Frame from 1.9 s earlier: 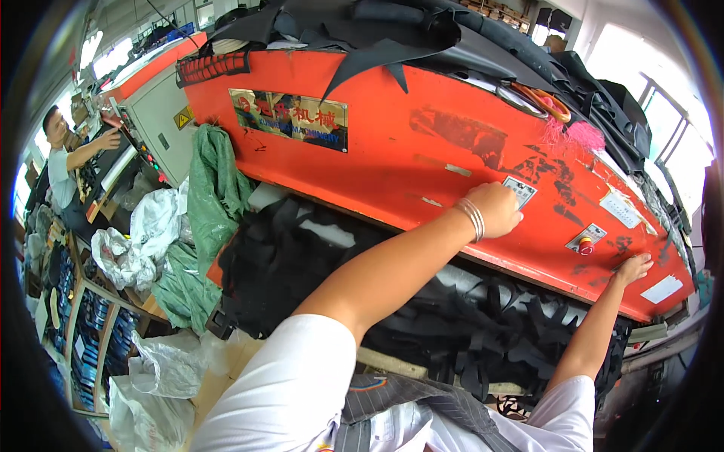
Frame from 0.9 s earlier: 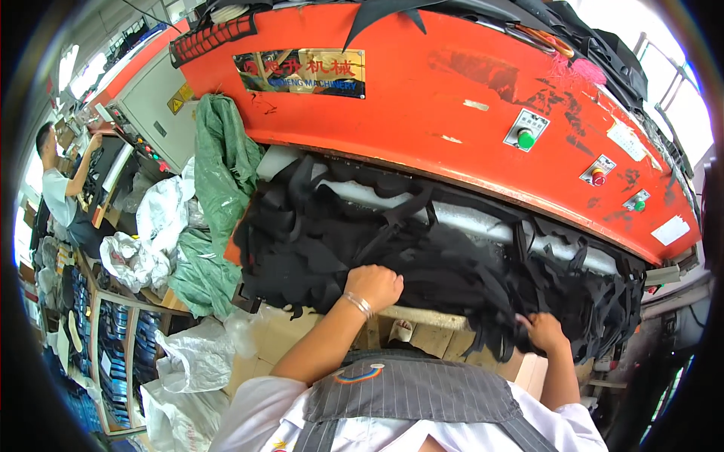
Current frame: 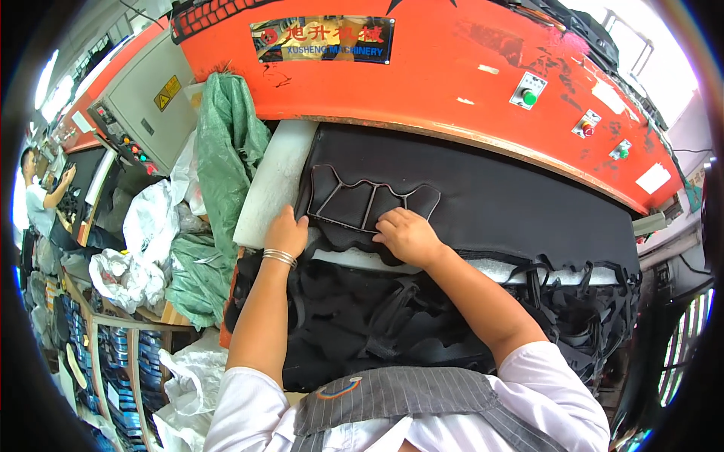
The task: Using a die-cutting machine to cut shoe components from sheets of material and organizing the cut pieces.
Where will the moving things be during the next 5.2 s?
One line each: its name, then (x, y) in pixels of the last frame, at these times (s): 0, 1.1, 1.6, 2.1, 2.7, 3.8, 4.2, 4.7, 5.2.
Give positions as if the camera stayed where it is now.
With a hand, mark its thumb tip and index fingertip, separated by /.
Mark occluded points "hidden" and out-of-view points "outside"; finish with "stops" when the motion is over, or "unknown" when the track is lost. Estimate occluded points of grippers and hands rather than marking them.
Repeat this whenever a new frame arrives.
metal cutting die: (371, 206) (356, 221) (350, 210) (368, 153) (391, 155) (378, 150) stops
black cut fabric shoe piece: (368, 209) (368, 209) (368, 209) (368, 209) (368, 209) (365, 232) (367, 231) (353, 224) (273, 232)
left hand: (305, 218)/(289, 212) (272, 244)/(262, 232) (309, 224)/(303, 218) (331, 224)/(321, 197) (329, 187)/(322, 177) (335, 211)/(340, 211) (348, 209)/(346, 208) (352, 219)/(334, 210) (232, 231)/(239, 221)
right hand: (375, 240)/(380, 228) (360, 264)/(370, 240) (362, 261)/(365, 239) (386, 164)/(397, 185) (388, 183)/(404, 177) (401, 194)/(401, 170) (406, 215)/(412, 183) (383, 238)/(413, 181) (377, 258)/(386, 222)

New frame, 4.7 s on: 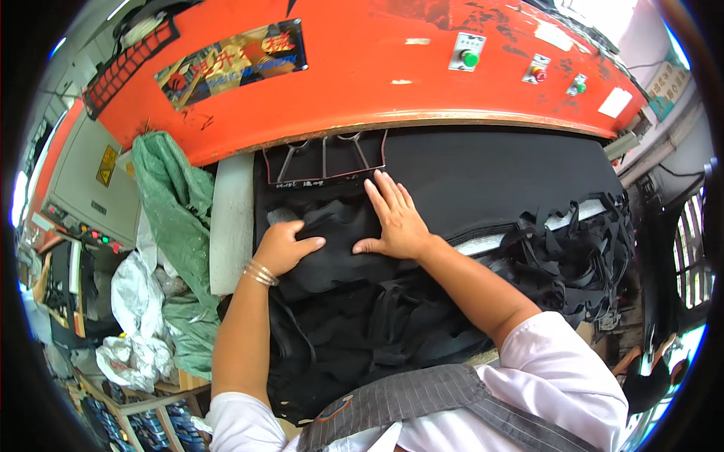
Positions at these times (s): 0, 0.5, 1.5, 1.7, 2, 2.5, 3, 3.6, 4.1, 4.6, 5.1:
metal cutting die: (325, 159) (325, 159) (324, 158) (321, 157) (322, 159) (326, 163) (336, 147) stops
layered black fabric sheet with scrap edge: (447, 220) (447, 220) (447, 220) (447, 220) (447, 220) (447, 220) (447, 220) (447, 220) (447, 220) (436, 186) (437, 228)
black cut fabric shoe piece: (322, 246) (246, 281) (310, 342) stops
sliding table with white cutting board: (447, 251) (447, 251) (447, 251) (447, 251) (447, 251) (447, 251) (447, 251) (447, 251) (447, 251) (432, 161) (440, 262)
left hand: (320, 242)/(299, 236) (206, 294)/(211, 279) (280, 183)/(290, 189) (285, 194)/(291, 197) (267, 197)/(264, 197) (277, 198)/(269, 196) (327, 137)/(319, 132) (481, 108)/(475, 109) (421, 207)/(404, 213) (412, 239)/(394, 246) (400, 278)/(394, 271)
right hand: (357, 251)/(370, 182) (358, 272)/(356, 232) (364, 174)/(375, 165) (363, 172)/(374, 164) (367, 180)/(378, 173) (381, 185)/(379, 171) (499, 84)/(509, 73) (577, 77)/(578, 80) (526, 134)/(524, 131) (426, 272)/(429, 246) (433, 240)/(430, 239)

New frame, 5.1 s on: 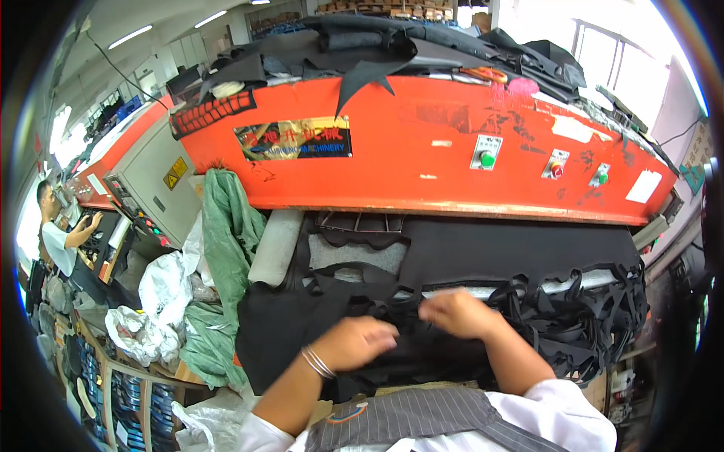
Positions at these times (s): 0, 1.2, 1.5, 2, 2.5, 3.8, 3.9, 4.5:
metal cutting die: (360, 224) (349, 246) (354, 241) (415, 171) (517, 263) (507, 247) (507, 247) (502, 240)
layered black fabric sheet with scrap edge: (452, 266) (452, 266) (452, 266) (452, 266) (452, 266) (493, 287) (492, 279) (461, 287)
left hand: (387, 339)/(386, 333) (335, 269)/(329, 265) (336, 253)/(329, 249) (335, 252)/(325, 231) (415, 277)/(412, 247) (423, 276)/(407, 286) (422, 272)/(405, 288) (409, 292)/(403, 281)
right hand: (423, 314)/(423, 314) (365, 262)/(374, 246) (361, 275)/(371, 262) (391, 234)/(387, 222) (501, 225)/(502, 229) (568, 261)/(562, 270) (565, 262)/(562, 277) (524, 261)/(533, 256)

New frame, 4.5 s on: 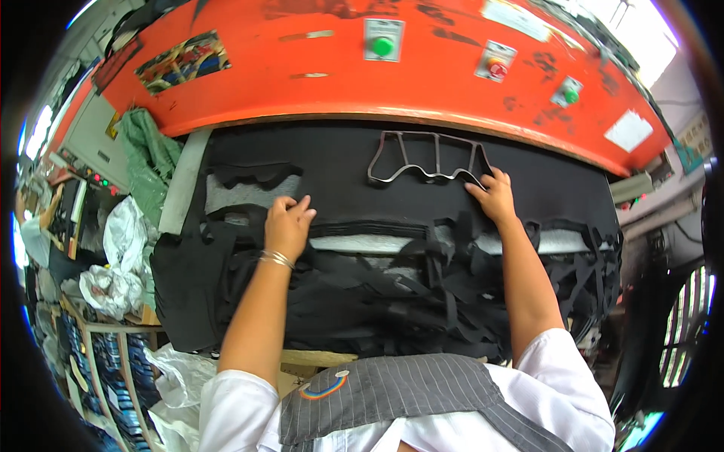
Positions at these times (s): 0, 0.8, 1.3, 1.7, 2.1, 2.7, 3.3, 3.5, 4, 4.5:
metal cutting die: (433, 158) (365, 185) (371, 163) (371, 163) hidden hidden (364, 199) (360, 183) (377, 158) (370, 153)
layered black fabric sheet with scrap edge: (390, 209) (390, 209) (390, 209) (390, 209) (390, 209) (400, 197) (378, 235) stops
sliding table with white cutting board: (385, 243) (385, 243) (385, 243) (385, 243) (385, 243) (393, 166) (366, 263) stops
left hand: (313, 212)/(307, 201) (320, 225)/(301, 207) (316, 194)/(293, 173) (388, 71)/(381, 75) (378, 191)/(363, 194) (370, 241)/(354, 244) (318, 232)/(310, 229) (330, 204)/(315, 193) (329, 204)/(320, 190) (314, 188)/(309, 178)
right hand: (468, 188)/(482, 184) (435, 227)/(444, 183) (446, 189)/(456, 153) (582, 85)/(595, 97) (504, 145)/(512, 126) (420, 225)/(439, 238) (387, 240)/(393, 216) (386, 233)/(403, 224) (389, 180)/(406, 177) (429, 188)/(446, 152)

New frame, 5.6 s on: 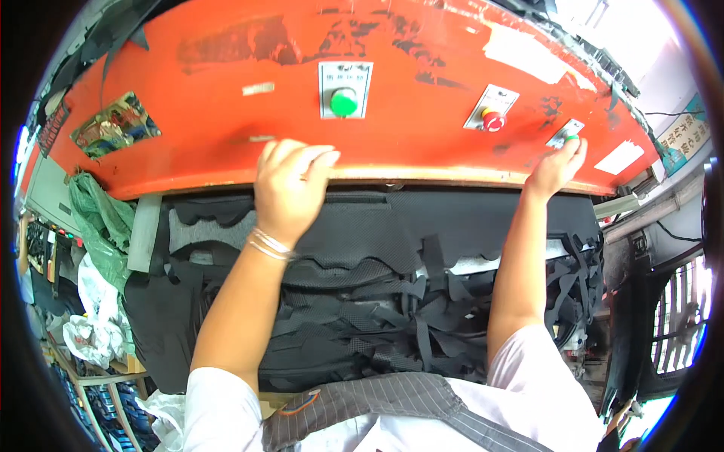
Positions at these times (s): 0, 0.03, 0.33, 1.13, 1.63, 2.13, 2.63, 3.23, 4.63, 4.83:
metal cutting die: (390, 186) (388, 187) hidden hidden (319, 223) (325, 194) (528, 237) (490, 220) (442, 236) (439, 232)
layered black fabric sheet with scrap edge: (379, 249) (379, 249) (379, 249) (374, 250) (406, 265) stops
sliding table with white cutting board: (379, 282) (379, 282) (379, 282) (368, 248) (423, 284) stops
left hand: (330, 160)/(324, 149) (337, 149)/(331, 141) (340, 184)/(321, 195) (331, 356)/(319, 358) (263, 260)/(257, 249) (276, 211)/(269, 197) (407, 298)/(411, 273) (424, 304)/(427, 267) (395, 273)/(388, 267) (391, 268)/(385, 261)
right hand: (573, 140)/(576, 134) (574, 130)/(581, 129) (538, 146)/(556, 134) (350, 376)/(360, 354) (343, 258)/(347, 239) (337, 244)/(345, 227) (523, 214)/(513, 217) (509, 244)/(520, 215) (486, 258)/(491, 250) (483, 253)/(488, 245)

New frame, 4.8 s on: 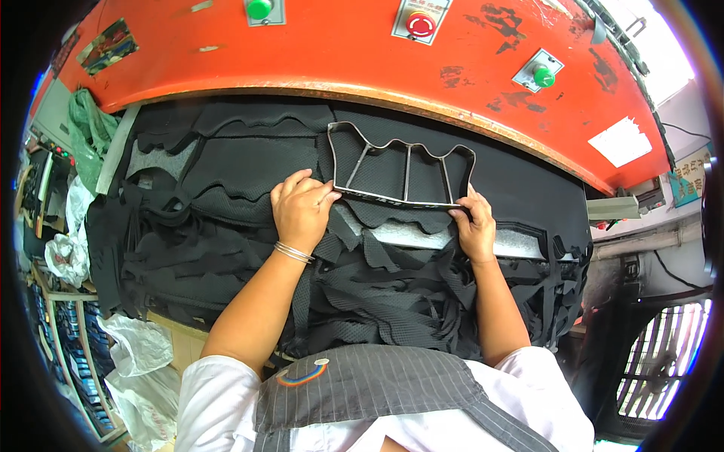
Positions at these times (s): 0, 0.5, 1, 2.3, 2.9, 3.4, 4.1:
metal cutting die: (400, 169) (403, 156) hidden (405, 190) (426, 165) (401, 154) (407, 159)
left hand: (336, 194)/(331, 186) (336, 164)/(328, 150) (286, 36)/(275, 52) (355, 219)/(357, 208) (378, 240)/(374, 210) (345, 177)/(338, 159) (334, 148)/(324, 144)
right hand: (453, 211)/(460, 202) (470, 181)/(481, 166) (559, 73)/(577, 67) (424, 236)/(424, 215) (465, 218)/(468, 205) (425, 195)/(430, 174) (470, 177)/(483, 154)

